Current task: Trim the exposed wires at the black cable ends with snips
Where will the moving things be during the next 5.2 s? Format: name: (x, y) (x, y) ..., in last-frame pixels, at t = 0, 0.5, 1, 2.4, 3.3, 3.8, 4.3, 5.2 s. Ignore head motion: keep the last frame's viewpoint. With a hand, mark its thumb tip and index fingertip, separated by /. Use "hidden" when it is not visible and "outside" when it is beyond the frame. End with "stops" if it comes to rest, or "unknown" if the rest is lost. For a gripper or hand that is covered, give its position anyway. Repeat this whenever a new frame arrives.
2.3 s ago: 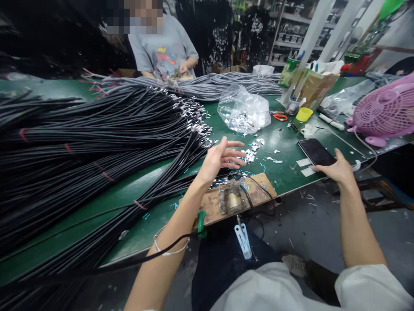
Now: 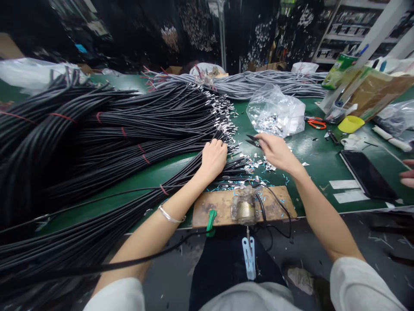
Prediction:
black snips: (255, 142) (256, 149) (261, 147) (256, 157) (251, 156) (253, 155) (260, 158) (276, 141)
black cable: hidden (230, 147) (229, 150) (231, 158) (229, 153) (230, 152) (232, 159) (233, 154)
left hand: (226, 152)/(225, 153) (233, 150)/(237, 142) (236, 150)/(236, 150) (240, 160)/(242, 158) (235, 153)/(232, 155) (237, 152)/(235, 157) (239, 158)/(237, 163) (240, 153)/(241, 160)
right hand: (259, 141)/(252, 141) (247, 149)/(245, 150) (247, 145)/(245, 151) (249, 156)/(243, 153) (244, 155)/(236, 151) (244, 154)/(239, 150) (242, 154)/(249, 165) (272, 142)/(267, 131)

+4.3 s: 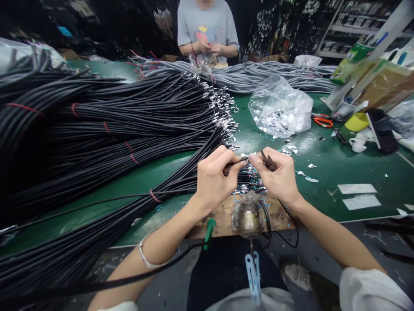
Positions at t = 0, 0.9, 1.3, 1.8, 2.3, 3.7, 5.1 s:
black snips: (268, 162) (285, 142) (270, 159) (270, 155) (261, 167) (261, 161) (261, 160)
black cable: (235, 162) (235, 156) (237, 158) (236, 163) (237, 159) (229, 157) (231, 153)
left hand: (243, 161)/(240, 168) (244, 155)/(244, 163) (246, 159)/(243, 164) (243, 160)/(239, 168) (245, 158)/(241, 163) (235, 157)/(233, 162) (238, 155)/(237, 157)
right hand: (248, 157)/(254, 170) (280, 142)/(275, 129) (252, 158)/(249, 156) (250, 156)/(249, 157) (249, 163)/(248, 167) (250, 160)/(240, 152) (251, 158)/(243, 152)

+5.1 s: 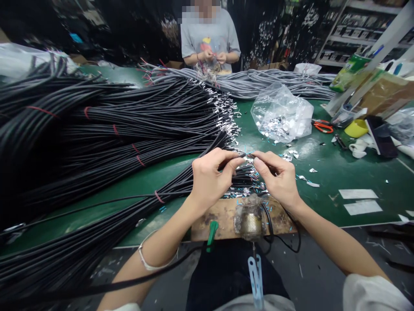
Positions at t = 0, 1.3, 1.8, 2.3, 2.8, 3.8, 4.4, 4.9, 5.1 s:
black snips: (264, 163) hidden (283, 162) (268, 162) (268, 165) (269, 157) (270, 170) (274, 159) (268, 158)
black cable: (235, 156) (239, 163) (241, 164) (234, 160) (236, 159) (241, 168) stops
left hand: (242, 158)/(240, 160) (247, 162)/(245, 176) (246, 163)/(245, 173) (240, 160)/(238, 166) (243, 163)/(240, 163) (249, 167)/(246, 174) (250, 167)/(240, 187) (247, 167)/(239, 186) (246, 165)/(239, 184)

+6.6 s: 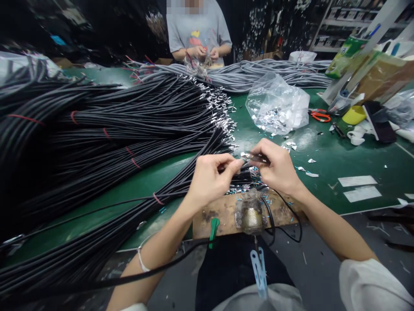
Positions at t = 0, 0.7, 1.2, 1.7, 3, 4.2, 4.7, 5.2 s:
black snips: (258, 159) (266, 148) (267, 156) (281, 148) (276, 158) (266, 142) (269, 151) (272, 162)
left hand: (243, 160)/(236, 176) (242, 156)/(232, 177) (243, 151)/(226, 172) (243, 153)/(224, 174) (244, 164)/(241, 169) (245, 165)/(244, 166) unknown
right hand: (248, 162)/(250, 164) (248, 158)/(249, 163) (248, 160)/(254, 164) (264, 142)/(266, 147) (254, 156)/(251, 157) (248, 155)/(244, 153) unknown

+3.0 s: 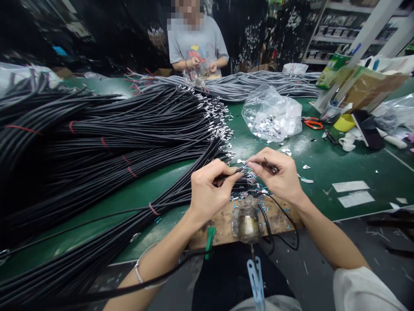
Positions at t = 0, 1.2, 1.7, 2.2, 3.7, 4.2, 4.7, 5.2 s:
black snips: (270, 167) (260, 151) (263, 160) (266, 170) (273, 171) (275, 174) (273, 175) (262, 189)

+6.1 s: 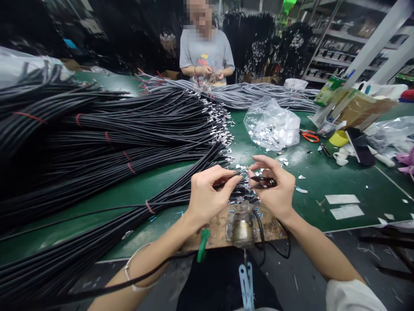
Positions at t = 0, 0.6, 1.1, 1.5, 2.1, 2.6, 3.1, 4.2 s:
black snips: (264, 181) (266, 185) (269, 175) (279, 170) (244, 191) (252, 183) (253, 172) (253, 178)
black cable: hidden hidden hidden hidden (221, 162) (222, 165) (221, 168) (225, 174)
left hand: (239, 178)/(238, 179) (240, 179)/(240, 179) (240, 177)/(239, 183) (230, 163)/(235, 172) (223, 165)/(225, 163) (227, 169)/(229, 162) (227, 168)/(228, 168) (231, 170)/(232, 180)
right hand: (250, 178)/(251, 159) (249, 177)/(248, 163) (247, 173)/(242, 160) (263, 167)/(259, 153) (247, 193)/(233, 187) (248, 182)/(235, 178) (242, 172)/(239, 162) (240, 176)/(233, 172)

